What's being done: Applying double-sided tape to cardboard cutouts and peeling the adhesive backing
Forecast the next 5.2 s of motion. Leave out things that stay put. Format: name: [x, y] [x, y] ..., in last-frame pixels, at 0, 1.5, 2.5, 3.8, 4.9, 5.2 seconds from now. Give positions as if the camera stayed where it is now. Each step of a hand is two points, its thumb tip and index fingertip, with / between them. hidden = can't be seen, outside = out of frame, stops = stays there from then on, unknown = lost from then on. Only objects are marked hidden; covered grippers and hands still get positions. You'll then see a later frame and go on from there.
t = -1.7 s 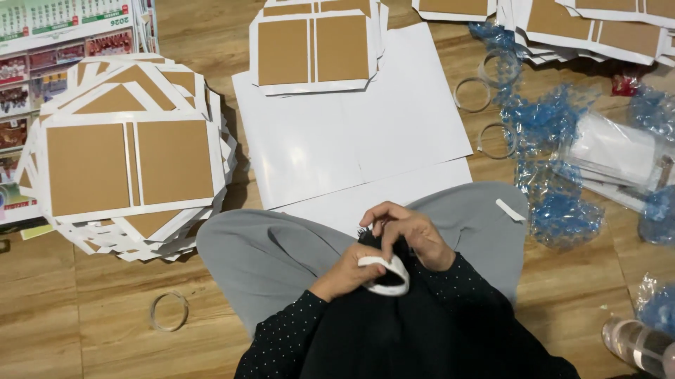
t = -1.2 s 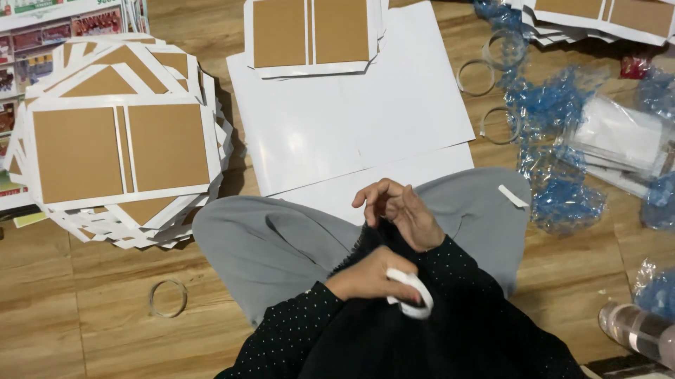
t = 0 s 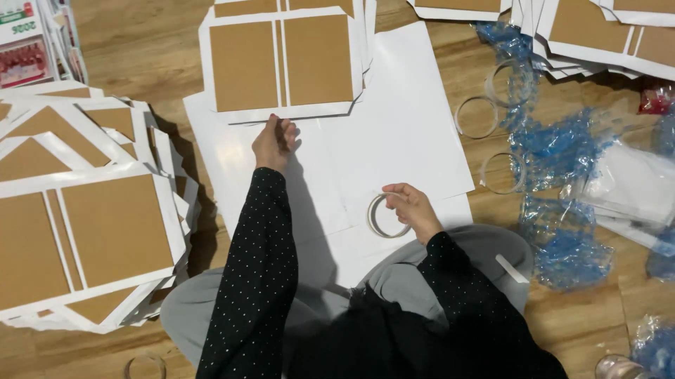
white double-sided tape roll: [388, 215] [364, 250] [374, 246] [341, 231] [390, 214] [432, 195]
brown cardboard cutout with white flaps: [282, 63] [340, 149] stops
left hand: [276, 117]/[285, 120] [347, 237]/[344, 238] [286, 232]/[288, 228] [297, 222]/[296, 215] [296, 210]/[295, 196] [295, 209]/[295, 195]
right hand: [388, 199]/[384, 191] [360, 261]/[359, 241] [349, 234]/[352, 227] [314, 218]/[319, 216] [358, 207]/[372, 198] [397, 190]/[406, 183]

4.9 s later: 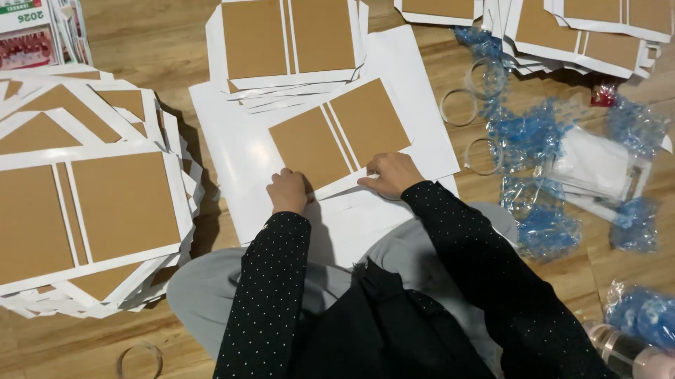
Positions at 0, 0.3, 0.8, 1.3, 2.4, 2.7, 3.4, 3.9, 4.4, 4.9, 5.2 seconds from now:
white double-sided tape roll: [388, 187] [425, 169] [430, 171] [429, 171] [431, 164] [430, 165] [428, 166] [422, 174] [416, 182] [418, 185] [416, 192]
left hand: [298, 193]/[297, 181] [297, 193]/[296, 181] [304, 196]/[294, 180] [301, 194]/[295, 179] [307, 199]/[293, 179] [307, 200]/[294, 181] [306, 199]/[294, 180] [393, 205]/[385, 173] [326, 227]/[296, 209] [390, 197]/[398, 173] [392, 199]/[396, 168]
right hand: [360, 181]/[371, 175] [394, 165]/[401, 160] [403, 163]/[407, 157] [405, 159]/[410, 155] [414, 151]/[415, 151] [413, 149]/[414, 149] [414, 148]/[414, 150] [406, 157]/[409, 154] [408, 157]/[410, 161] [408, 167]/[408, 166] [405, 165]/[406, 163]

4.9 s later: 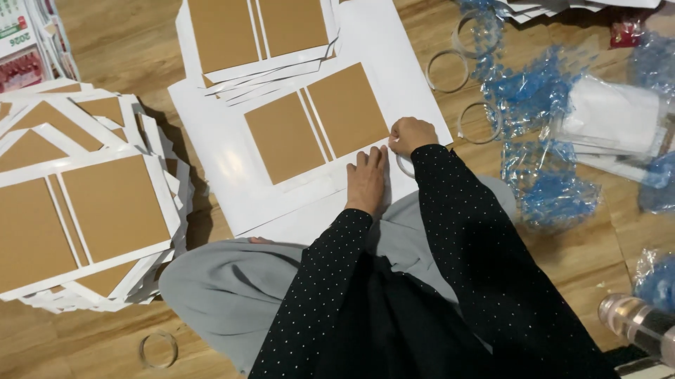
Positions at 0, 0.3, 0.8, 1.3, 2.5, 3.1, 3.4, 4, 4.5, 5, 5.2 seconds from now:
white double-sided tape roll: [408, 160] [405, 168] [399, 181] [393, 196] [388, 182] [376, 210] [360, 215] [398, 375] [337, 265] [378, 214] [372, 206]
brown cardboard cutout with white flaps: [317, 124] [317, 124] [317, 124] [317, 124] [309, 134] [294, 111] [303, 113] stops
left hand: [377, 176]/[383, 149] [381, 177]/[383, 144] [378, 172]/[380, 142] [337, 204]/[311, 182] [269, 180]/[266, 186] [231, 100]/[168, 80] [359, 214]/[333, 165] [412, 378]/[416, 368] [320, 252]/[329, 245] [284, 213]/[267, 198] [300, 195]/[298, 191]
right hand: [395, 142]/[396, 141] [391, 140]/[392, 137] [441, 78]/[444, 84] [370, 149]/[386, 157] [369, 152]/[378, 141] [352, 183]/[348, 171] [374, 188]/[365, 161] [363, 266]/[317, 239] [326, 250]/[325, 233] [353, 198]/[357, 193] [348, 199]/[356, 196]

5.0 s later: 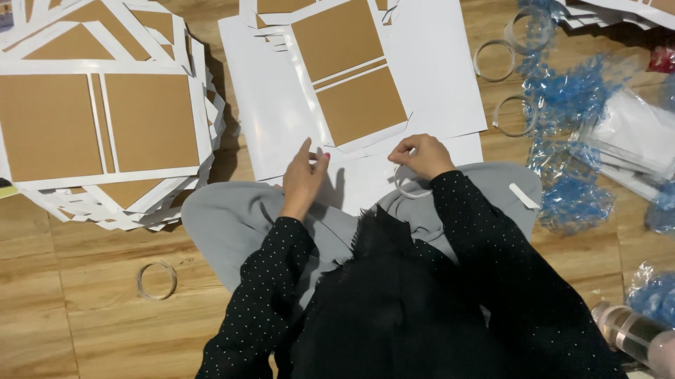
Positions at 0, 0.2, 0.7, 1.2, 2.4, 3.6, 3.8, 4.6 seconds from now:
white double-sided tape roll: [412, 179] [404, 173] [377, 159] [369, 161] [367, 160] [432, 137] [431, 137] [428, 142]
left hand: [326, 157]/[309, 141] [338, 148]/[336, 144] [342, 149]/[342, 142] [341, 148]/[342, 141] [347, 151]/[345, 143] [346, 148]/[342, 138] [346, 149]/[342, 141] [342, 144]/[344, 133]
right hand: [391, 159]/[395, 156] [384, 162]/[389, 162] [355, 143]/[360, 145] [354, 142]/[357, 143] [353, 144]/[359, 143] [410, 126]/[414, 120] stops

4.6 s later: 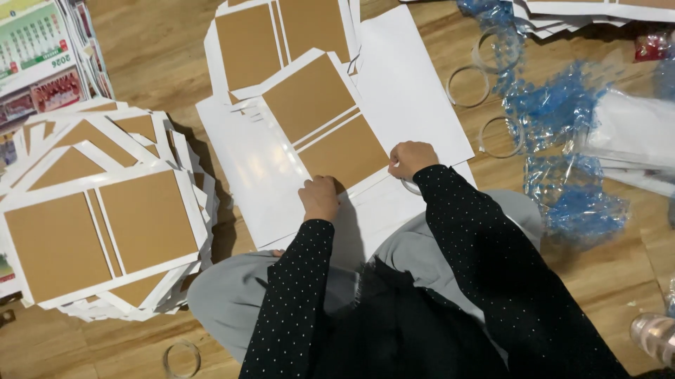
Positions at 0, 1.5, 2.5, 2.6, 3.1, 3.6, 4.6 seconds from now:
white double-sided tape roll: [412, 181] [388, 218] [397, 232] [395, 229] [368, 223] [362, 210] [331, 195]
brown cardboard cutout with white flaps: [326, 128] [326, 128] [327, 113] [323, 120] stops
left hand: [328, 198]/[328, 186] [326, 204]/[298, 194] [260, 157]/[213, 141] [264, 160]/[224, 145] [357, 208]/[358, 207] [284, 209]/[276, 196] [292, 192]/[292, 188]
right hand: [395, 169]/[395, 165] [351, 189]/[373, 164] [370, 215]/[376, 201] [372, 209]/[375, 196] [367, 207]/[358, 201] [345, 198]/[346, 194] [308, 183]/[309, 182]

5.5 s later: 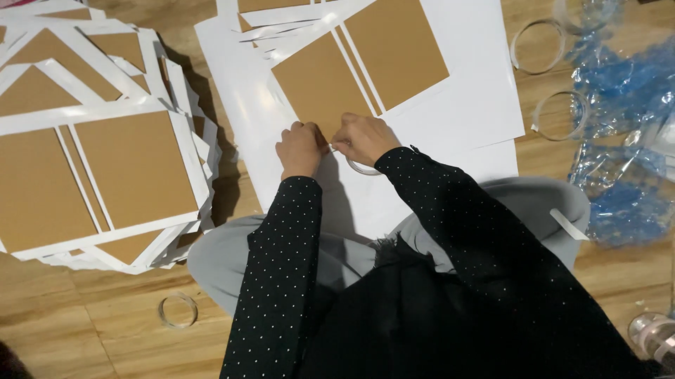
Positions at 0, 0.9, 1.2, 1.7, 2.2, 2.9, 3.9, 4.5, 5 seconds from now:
white double-sided tape roll: [365, 160] [496, 83] [484, 90] [479, 91] [468, 120] [453, 158] [510, 105] [441, 170] [438, 188]
brown cardboard cutout with white flaps: [359, 69] [359, 69] [359, 69] [359, 69] [359, 69] [359, 69] [359, 69] [359, 69] [357, 97]
left hand: [323, 148]/[314, 137] [331, 148]/[323, 144] [331, 148]/[323, 143] [330, 148]/[322, 143] [331, 147]/[322, 143] [424, 191]/[400, 153] [430, 162]/[437, 129] [331, 165]/[305, 163] [321, 144]/[297, 149]
right hand: [338, 148]/[343, 148] [465, 75]/[482, 75] [464, 77]/[472, 78] [463, 71]/[470, 76] [472, 71]/[464, 72] [447, 127]/[446, 132] [486, 83]/[476, 86] [430, 116]/[445, 119] [413, 153]/[430, 141]

